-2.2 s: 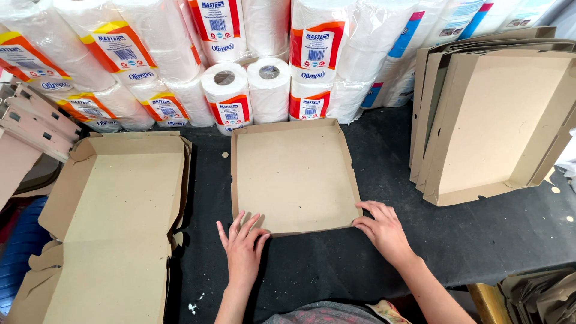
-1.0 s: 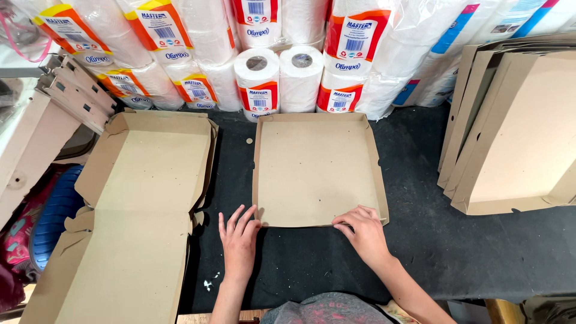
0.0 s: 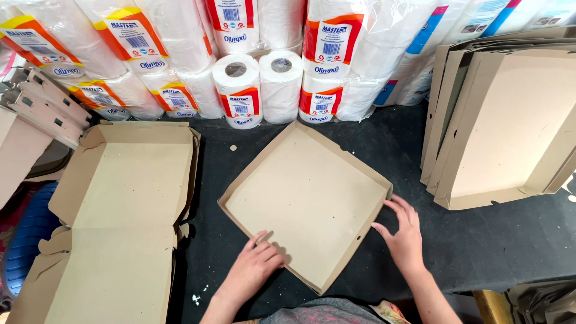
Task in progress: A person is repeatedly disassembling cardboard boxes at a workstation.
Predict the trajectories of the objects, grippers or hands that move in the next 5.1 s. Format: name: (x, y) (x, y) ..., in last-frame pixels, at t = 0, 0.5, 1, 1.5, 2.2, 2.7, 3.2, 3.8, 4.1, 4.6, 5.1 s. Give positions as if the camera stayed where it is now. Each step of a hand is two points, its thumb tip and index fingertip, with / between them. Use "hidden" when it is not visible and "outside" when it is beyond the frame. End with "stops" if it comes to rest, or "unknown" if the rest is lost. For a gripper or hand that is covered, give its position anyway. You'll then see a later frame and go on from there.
brown cardboard box tray: (305, 205) (294, 189) (298, 182) (300, 183) (301, 186) (292, 195) (292, 181) (296, 182) (295, 183) (306, 197) (291, 185)
left hand: (285, 260)/(284, 260) (320, 244)/(318, 246) (329, 229)/(328, 236) (330, 230)/(329, 236) (235, 210)/(240, 206) (309, 252)/(306, 254) (322, 232)/(321, 236) (324, 234)/(321, 237) (247, 202)/(255, 191) (264, 245)/(268, 238) (319, 243)/(315, 249)
right hand: (371, 226)/(377, 206) (360, 223)/(359, 203) (364, 235)/(363, 232) (368, 234)/(368, 234) (388, 224)/(394, 227) (364, 215)/(363, 216) (357, 237)/(357, 234) (372, 237)/(369, 237) (376, 244)/(379, 225) (374, 236)/(374, 236) (363, 227)/(362, 212)

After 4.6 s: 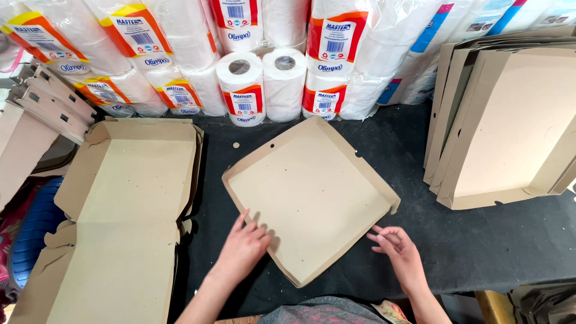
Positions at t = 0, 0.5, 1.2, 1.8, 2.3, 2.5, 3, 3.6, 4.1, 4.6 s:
brown cardboard box tray: (309, 197) (293, 185) (296, 184) (299, 186) (298, 188) (297, 187) (301, 187) (297, 188) (230, 207) (128, 223)
left hand: (266, 244)/(270, 238) (321, 243)/(317, 249) (326, 242)/(324, 244) (265, 208)/(268, 193) (286, 239)/(264, 207) (284, 240)/(264, 208) (265, 210)/(253, 184) (231, 203)/(231, 211) (173, 264)/(176, 258) (135, 305)/(129, 307)
right hand: (377, 236)/(376, 237) (366, 227)/(364, 213) (361, 242)/(362, 244) (368, 232)/(368, 225) (332, 233)/(346, 202) (334, 234)/(348, 202) (304, 166)/(313, 140) (314, 165)/(316, 143) (368, 206)/(362, 195) (359, 214)/(350, 203)

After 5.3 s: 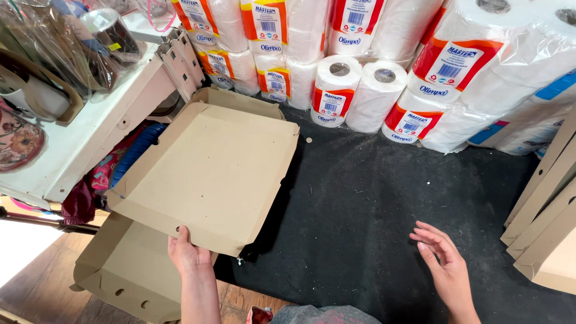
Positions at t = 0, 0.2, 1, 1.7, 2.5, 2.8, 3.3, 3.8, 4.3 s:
brown cardboard box tray: (212, 176) (193, 168) (189, 169) (193, 172) stops
brown cardboard box tray: (558, 255) (558, 255) (558, 255) (558, 255) outside outside (409, 188) (369, 202) (370, 194)
left hand: (182, 226)/(179, 223) (174, 226)/(170, 229) (242, 227)/(243, 203) (253, 223)/(247, 200) (287, 228)/(286, 205) (296, 228)/(296, 204) (289, 213)/(289, 172) (293, 219)/(301, 203) (350, 253)/(349, 248)
right hand: (421, 245)/(414, 232) (423, 246)/(416, 233) (428, 257)/(421, 242) (458, 253)/(458, 240) (559, 240)/(564, 244) (523, 260)/(530, 269) (392, 276)/(373, 261) (385, 276)/(386, 276) (408, 274)/(411, 262)

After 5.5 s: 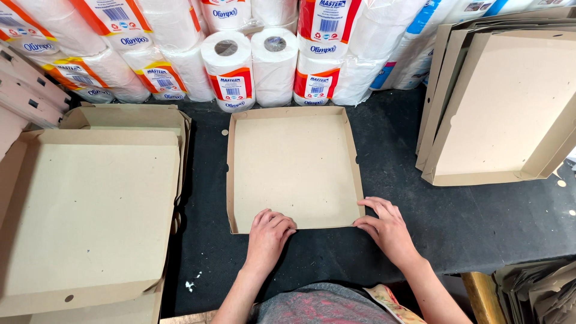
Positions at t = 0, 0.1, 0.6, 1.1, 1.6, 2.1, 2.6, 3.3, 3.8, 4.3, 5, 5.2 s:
brown cardboard box tray: (293, 168) (294, 168) (294, 171) (295, 174) (290, 183) (287, 171) (290, 171) (291, 172) (298, 181) (287, 171) (284, 162) (284, 162)
left hand: (296, 228)/(293, 229) (296, 228)/(293, 229) (280, 228)/(282, 222) (235, 219)/(237, 213) (324, 246)/(319, 246) (332, 223)/(330, 226) (334, 223)/(334, 224) (221, 191)/(234, 179) (257, 229)/(260, 228) (302, 230)/(306, 231) (310, 211)/(307, 213) (310, 212)/(307, 214)
right hand: (358, 226)/(356, 227) (362, 224)/(360, 225) (362, 223)/(362, 219) (378, 203)/(381, 194) (358, 208)/(361, 186) (356, 229)/(355, 222) (357, 223)/(352, 222) (376, 218)/(373, 225) (380, 211)/(378, 209) (351, 205)/(352, 188) (349, 214)/(348, 209) (350, 209)/(347, 205)

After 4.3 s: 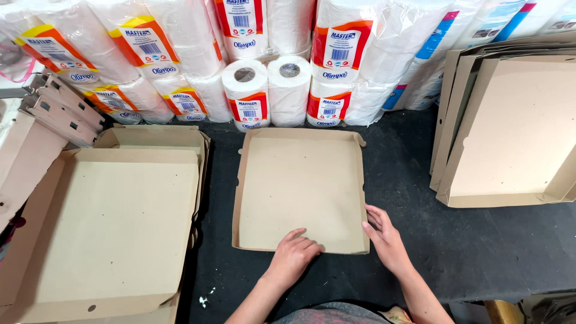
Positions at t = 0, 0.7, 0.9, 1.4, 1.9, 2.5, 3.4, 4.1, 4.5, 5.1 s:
brown cardboard box tray: (301, 190) (298, 181) (298, 181) (301, 180) (299, 181) (321, 201) (301, 180) (304, 180) (301, 183) (305, 191)
left hand: (316, 249)/(320, 250) (324, 230)/(321, 232) (324, 230)/(321, 232) (321, 232)/(322, 234) (254, 250)/(252, 241) (279, 263)/(287, 243) (319, 230)/(317, 233) (320, 232)/(316, 234) (277, 235)/(273, 220) (248, 230)/(249, 218)
right hand: (365, 224)/(366, 207) (363, 234)/(362, 228) (364, 229)/(361, 225) (381, 232)/(376, 229) (347, 246)/(342, 231) (376, 239)/(387, 217) (372, 238)/(368, 230) (386, 229)/(379, 231) (360, 225)/(359, 213) (381, 224)/(377, 209)

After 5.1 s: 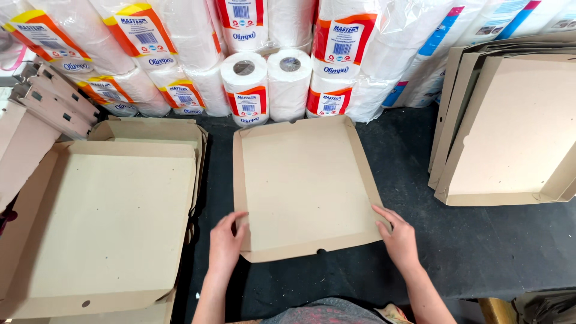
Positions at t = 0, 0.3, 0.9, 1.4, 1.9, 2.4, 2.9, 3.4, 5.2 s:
brown cardboard box tray: (304, 186) (311, 204) (325, 195) (320, 197) (318, 195) (321, 197) (299, 200) (204, 200) (104, 242)
left hand: (246, 225)/(248, 213) (290, 264)/(292, 265) (323, 234)/(324, 216) (290, 219)/(269, 191) (288, 218)/(267, 191) (240, 226)/(236, 218) (204, 263)/(208, 261) (165, 292)/(167, 290) unknown
right hand: (380, 221)/(376, 206) (394, 194)/(383, 185) (347, 208)/(359, 184) (351, 214)/(370, 189) (339, 163)/(358, 143) (384, 185)/(397, 174) (370, 191)/(369, 181) (287, 175)/(286, 166) (437, 199)/(447, 190)

